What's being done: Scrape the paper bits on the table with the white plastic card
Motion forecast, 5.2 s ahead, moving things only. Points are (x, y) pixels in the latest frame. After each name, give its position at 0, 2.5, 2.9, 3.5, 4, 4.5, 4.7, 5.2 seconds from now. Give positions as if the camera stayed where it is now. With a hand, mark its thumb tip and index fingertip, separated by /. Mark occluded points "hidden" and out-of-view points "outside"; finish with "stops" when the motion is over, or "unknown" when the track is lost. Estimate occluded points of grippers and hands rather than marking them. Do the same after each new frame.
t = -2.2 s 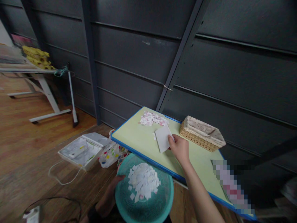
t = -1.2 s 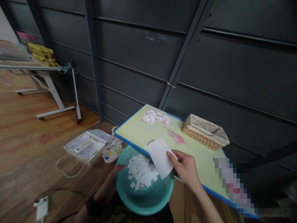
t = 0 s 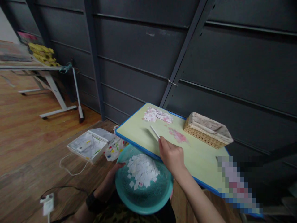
white plastic card: (156, 133) (164, 121) (163, 120) (164, 119) (167, 119) (166, 119) (164, 120) (164, 121)
teal plastic basket with paper bits: (144, 179) hidden (149, 191) stops
right hand: (161, 143)/(160, 140) (168, 123)/(170, 118) stops

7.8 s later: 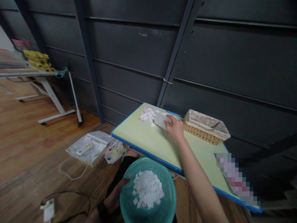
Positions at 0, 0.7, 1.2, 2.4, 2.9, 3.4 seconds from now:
white plastic card: (161, 121) (161, 122) (160, 121) (157, 123) (152, 130) (147, 141)
teal plastic basket with paper bits: (148, 193) (149, 193) (148, 193) (143, 184) (136, 173) (136, 173)
left hand: (130, 180)/(135, 179) (130, 180)/(135, 180) (130, 181)/(135, 179) (124, 172)/(129, 170) (118, 164)/(122, 161) (118, 165)/(122, 160)
right hand: (166, 121)/(166, 116) (165, 123)/(165, 117) (165, 123)/(165, 117) (162, 126)/(162, 126) (157, 132)/(162, 133) (153, 140)/(157, 137)

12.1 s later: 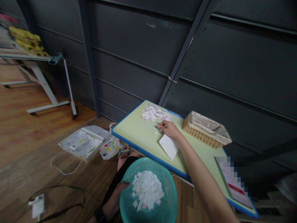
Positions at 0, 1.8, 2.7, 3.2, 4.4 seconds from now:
white plastic card: (169, 146) (161, 133) (168, 129) (155, 138) (165, 133)
teal plastic basket with paper bits: (148, 194) (141, 178) (140, 175) (139, 174) (143, 184)
left hand: (129, 153)/(132, 151) (122, 167)/(126, 161) (121, 165)/(124, 159) (122, 165)/(125, 157) (125, 170)/(129, 169)
right hand: (158, 126)/(161, 128) (163, 131)/(170, 136) (167, 125)/(173, 133) (158, 137)/(166, 144) (166, 130)/(167, 129)

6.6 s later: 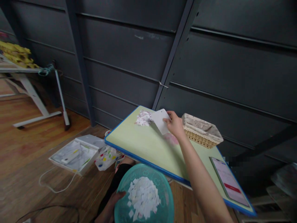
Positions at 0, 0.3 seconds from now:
white plastic card: (161, 121) (157, 126)
right hand: (166, 120)/(165, 113) (162, 123)/(160, 117)

